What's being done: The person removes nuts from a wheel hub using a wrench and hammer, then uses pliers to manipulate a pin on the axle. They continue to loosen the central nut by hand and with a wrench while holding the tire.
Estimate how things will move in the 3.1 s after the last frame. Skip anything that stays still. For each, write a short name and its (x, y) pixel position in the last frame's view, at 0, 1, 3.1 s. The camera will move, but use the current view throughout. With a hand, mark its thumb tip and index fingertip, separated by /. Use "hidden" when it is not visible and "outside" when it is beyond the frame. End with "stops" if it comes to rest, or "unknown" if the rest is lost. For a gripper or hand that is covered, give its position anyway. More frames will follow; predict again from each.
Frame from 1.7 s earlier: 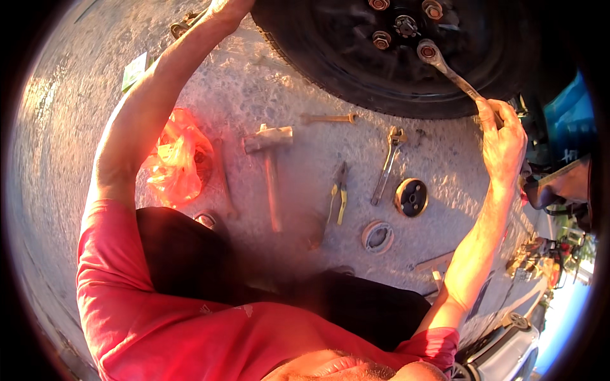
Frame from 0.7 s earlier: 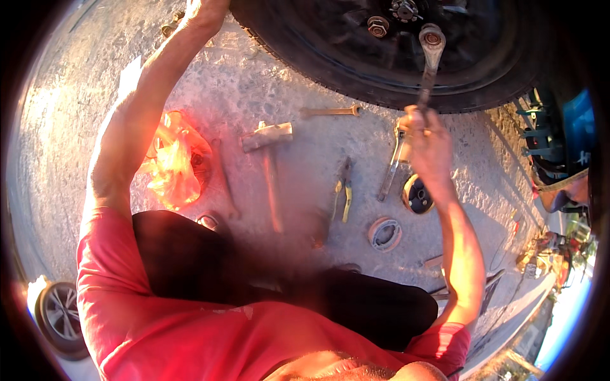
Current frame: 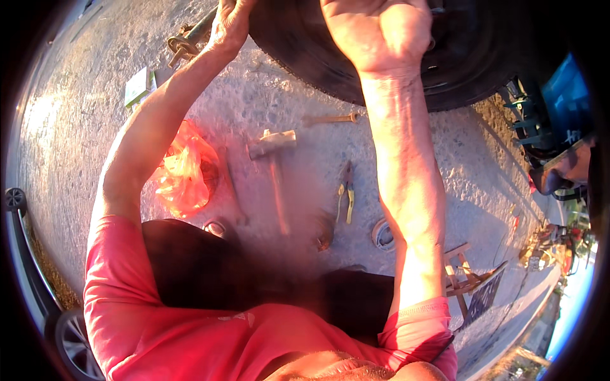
dark ring-ended wrench: hidden outside (367, 71)
right hand: outside outside (299, 1)/(321, 34)

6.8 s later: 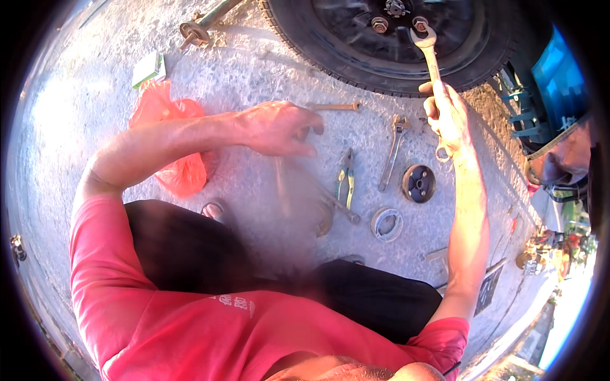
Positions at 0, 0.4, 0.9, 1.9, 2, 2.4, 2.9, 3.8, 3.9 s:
large combination wrench: (437, 88) (434, 80) (426, 74) (406, 72) (411, 65) (407, 59) (301, 40) (383, 33) (380, 32)
left hand: (303, 154)/(311, 131) (304, 129)/(309, 112) outside outside outside outside outside outside outside
right hand: (434, 81)/(418, 89) (435, 76)/(420, 85) (432, 78)/(418, 89) (412, 73)/(415, 86) (419, 68)/(430, 80) (414, 62)/(422, 75) (330, 38)/(292, 37) (399, 42)/(408, 59) (396, 42)/(404, 59)

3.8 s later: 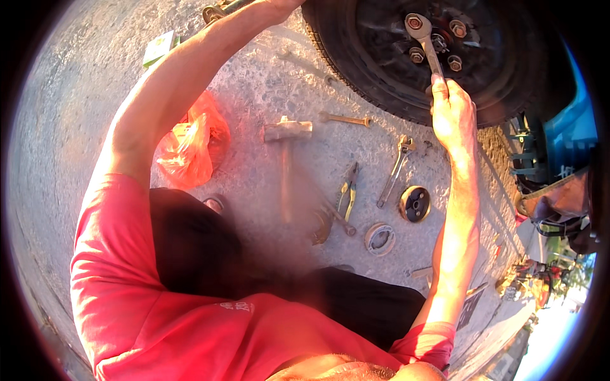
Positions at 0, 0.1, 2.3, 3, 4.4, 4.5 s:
large combination wrench: (438, 78) (437, 78) (460, 73) (334, 16) (452, 72) (449, 72)
right hand: (434, 76)/(437, 92) (432, 75)/(433, 91) (462, 78)/(464, 82) outside/(318, 0) (455, 78)/(457, 96) (450, 77)/(451, 95)

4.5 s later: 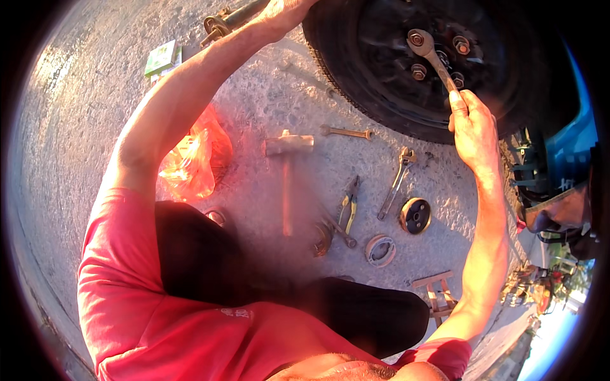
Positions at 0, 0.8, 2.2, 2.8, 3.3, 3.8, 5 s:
large combination wrench: (452, 88) (328, 75) (357, 65) (426, 93) (392, 93) (359, 119) (341, 53)
lug nut: (417, 39) (418, 38) (416, 38) (416, 36) (429, 48) (419, 36) (419, 36)
right hand: (452, 94)/(454, 111) (331, 65)/(314, 75) (367, 64)/(339, 65) (426, 96)/(412, 112) (395, 89)/(372, 96) (359, 115)/(339, 131) (364, 57)/(331, 35)

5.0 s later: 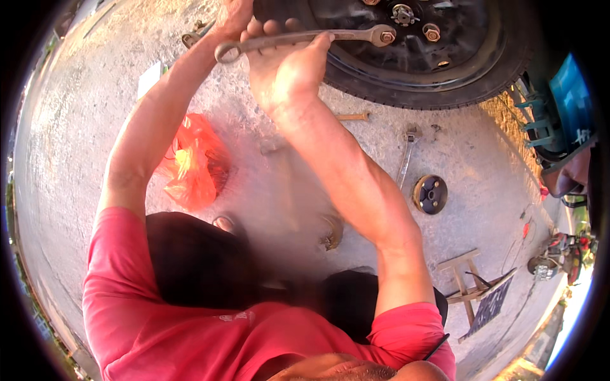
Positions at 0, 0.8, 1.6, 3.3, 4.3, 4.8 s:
large combination wrench: (305, 37) (441, 83) (336, 73) (413, 89) (437, 103) (365, 104)
lug nut: (432, 32) (432, 32) (432, 32) (432, 32) (433, 43) (443, 48)
right hand: (331, 36)/(290, 23) (441, 85)/(456, 102) (347, 70)/(315, 74) (412, 91)/(407, 108) (432, 100)/(416, 117) (370, 96)/(343, 111)

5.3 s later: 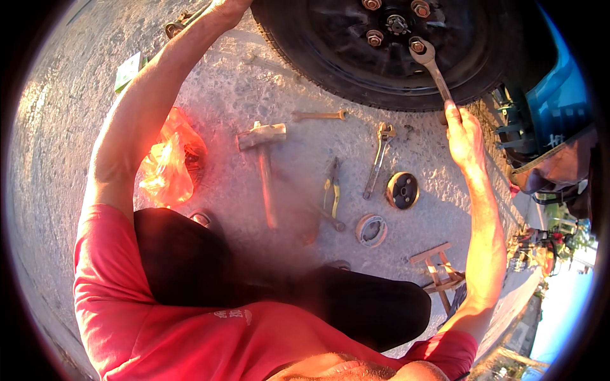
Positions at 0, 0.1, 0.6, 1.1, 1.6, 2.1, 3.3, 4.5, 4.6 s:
large combination wrench: (448, 100) (449, 99) (373, 87) (449, 95) (482, 57) (382, 61) (447, 73) (477, 66) (475, 64)
right hand: (449, 102)/(451, 124) (447, 99)/(448, 119) (379, 85)/(352, 92) (447, 97)/(435, 113) (480, 57)/(495, 81) (389, 59)/(357, 69) (450, 75)/(443, 97) (476, 72)/(479, 99) (476, 67)/(483, 94)

